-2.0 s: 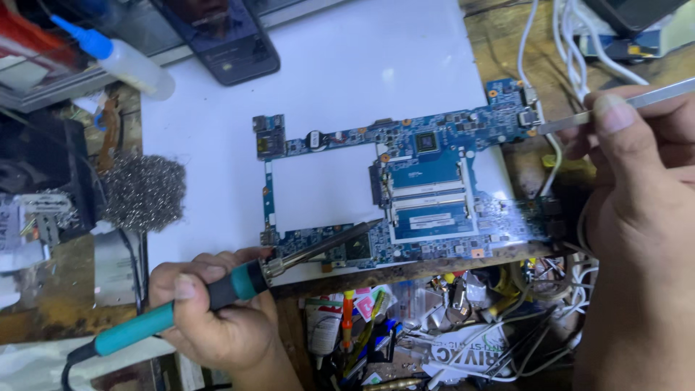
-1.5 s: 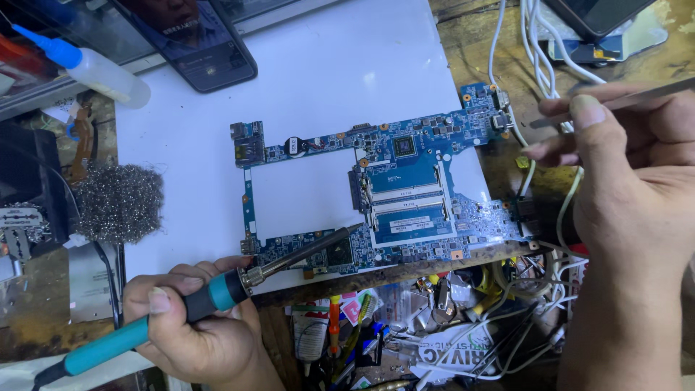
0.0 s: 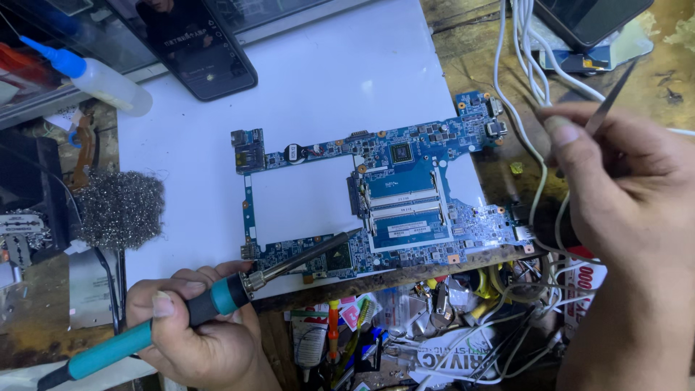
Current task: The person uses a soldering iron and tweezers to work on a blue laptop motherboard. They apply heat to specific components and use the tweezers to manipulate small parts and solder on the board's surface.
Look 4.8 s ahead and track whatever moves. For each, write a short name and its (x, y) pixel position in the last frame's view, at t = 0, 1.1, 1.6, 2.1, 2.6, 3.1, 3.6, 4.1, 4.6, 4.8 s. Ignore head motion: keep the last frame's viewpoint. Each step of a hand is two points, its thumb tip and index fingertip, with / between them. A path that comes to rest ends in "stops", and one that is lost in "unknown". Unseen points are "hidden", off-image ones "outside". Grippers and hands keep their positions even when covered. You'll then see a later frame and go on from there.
teal soldering iron: (206, 306) (206, 305) (209, 310) (213, 309) (212, 305) (212, 312) (217, 309) (219, 307) stops
metal tweezers: (597, 117) (645, 139) (438, 233) (420, 238) (419, 244) (412, 244) (409, 246) stops
small yellow rosin piece: (517, 168) (553, 149) (361, 229) (355, 229) (354, 233) (351, 237) stops
left hand: (164, 292)/(192, 297) (157, 296)/(185, 296) (163, 297)/(182, 295) (164, 299)/(182, 297) (169, 293)/(179, 296) (175, 302)/(181, 303) (181, 297)/(192, 301) stops
right hand: (559, 130)/(553, 113) (562, 138)/(575, 124) (389, 225)/(384, 219) (386, 235)/(376, 221) (384, 242)/(377, 229) (379, 244)/(373, 233) stops

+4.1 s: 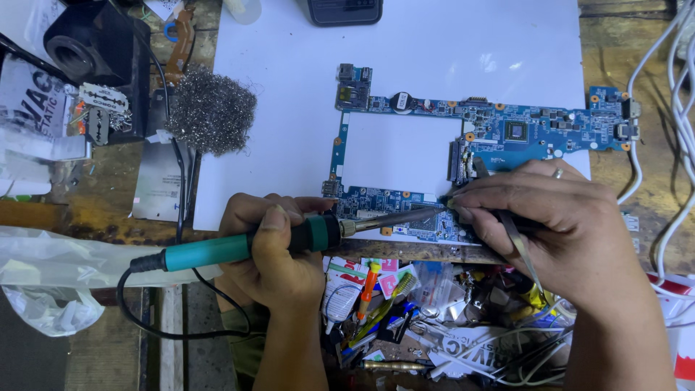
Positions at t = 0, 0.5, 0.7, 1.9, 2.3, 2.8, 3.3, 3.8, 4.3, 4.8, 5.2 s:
metal tweezers: (509, 228) (507, 229) (508, 229) (513, 228) (512, 227) (534, 200) stops
small yellow rosin piece: (450, 203) (449, 204) (449, 203) (452, 202) (452, 202) (472, 186) stops
right hand: (470, 217)/(466, 200) (468, 217)/(467, 199) (468, 217)/(467, 201) (473, 215)/(471, 199) (473, 218)/(471, 204) (502, 196)/(495, 178) (498, 197)/(493, 180) stops

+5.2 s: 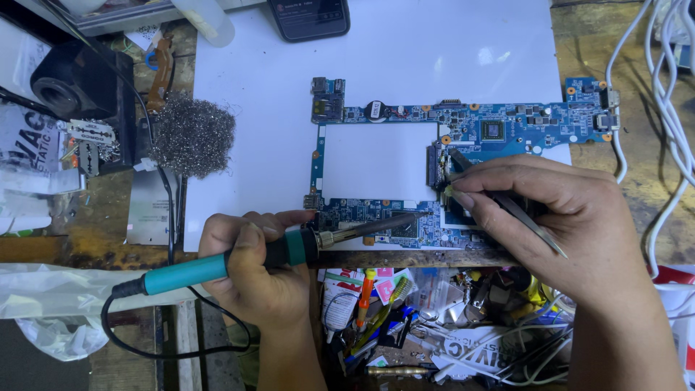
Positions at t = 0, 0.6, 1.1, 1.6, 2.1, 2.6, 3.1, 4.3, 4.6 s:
teal soldering iron: (278, 251) (277, 253) (276, 252) (273, 251) (279, 322) (374, 362) (377, 356) (397, 359) (392, 361)
blue laptop motherboard: (469, 156) (469, 156) (469, 156) (471, 156) (476, 155) (489, 163) stops
left hand: (247, 231)/(251, 238) (247, 231)/(249, 238) (244, 231)/(250, 238) (237, 232)/(245, 238) (288, 345)/(276, 319) (371, 368)/(359, 343) (394, 363)/(368, 345) (419, 369)/(388, 354) (413, 366)/(387, 353)

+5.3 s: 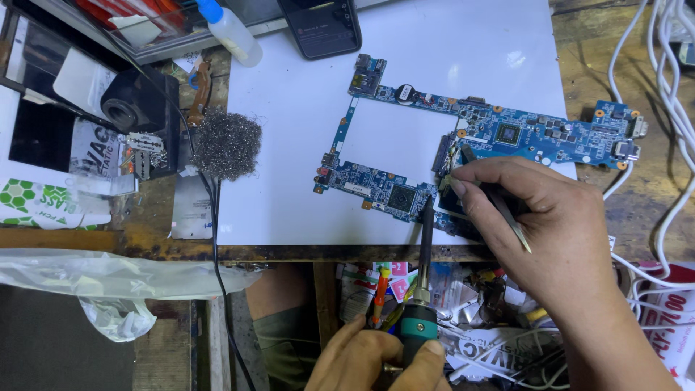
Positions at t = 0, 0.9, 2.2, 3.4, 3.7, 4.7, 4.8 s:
teal soldering iron: (418, 343) (400, 340) (413, 338) (418, 337) (421, 340) (415, 334) (415, 333)
left hand: (445, 370)/(438, 346) (425, 349)/(409, 336) (440, 355)/(424, 340) (437, 348)/(425, 339) (438, 360)/(432, 341) (430, 347)/(419, 335) (430, 345)/(419, 335)

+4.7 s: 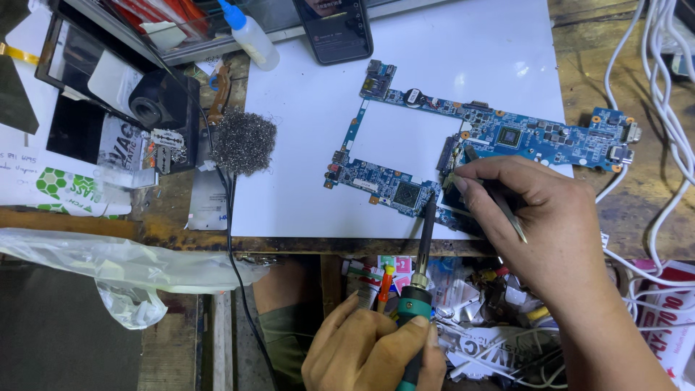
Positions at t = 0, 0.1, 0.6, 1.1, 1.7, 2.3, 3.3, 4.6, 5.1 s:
teal soldering iron: (413, 323) (412, 321) (396, 332) (392, 315) (388, 315) (389, 314) (382, 309) (384, 305) (381, 303)
left hand: (427, 335)/(416, 323) (427, 333)/(416, 323) (417, 341)/(401, 326) (416, 323)/(393, 309) (412, 324)/(390, 310) (411, 322)/(392, 308) (401, 310)/(385, 304) (402, 311)/(387, 305) (398, 305)/(384, 301)

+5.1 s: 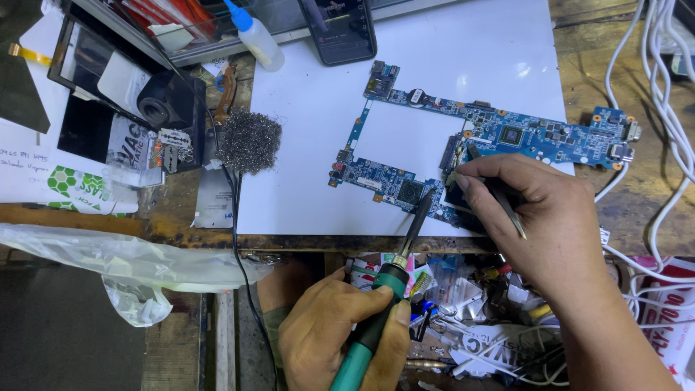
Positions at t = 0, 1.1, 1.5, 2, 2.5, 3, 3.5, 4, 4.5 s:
teal soldering iron: (382, 300) (370, 280) (363, 271) stops
metal tweezers: (497, 192) (497, 192) (498, 191) (498, 192) (497, 194) (492, 195) (530, 161) (519, 152) (506, 154)
left hand: (400, 302)/(385, 297) (390, 283)/(377, 275) (384, 280)/(373, 267) (378, 281)/(371, 267) (377, 282)/(372, 265) (379, 279)/(372, 266) (381, 277)/(372, 264) stops
right hand: (468, 185)/(467, 172) (469, 184)/(468, 171) (470, 183)/(468, 170) (469, 184)/(467, 170) (466, 188)/(465, 173) (462, 186)/(460, 167) (507, 166)/(498, 140) (499, 162)/(492, 157) (488, 160)/(482, 162)

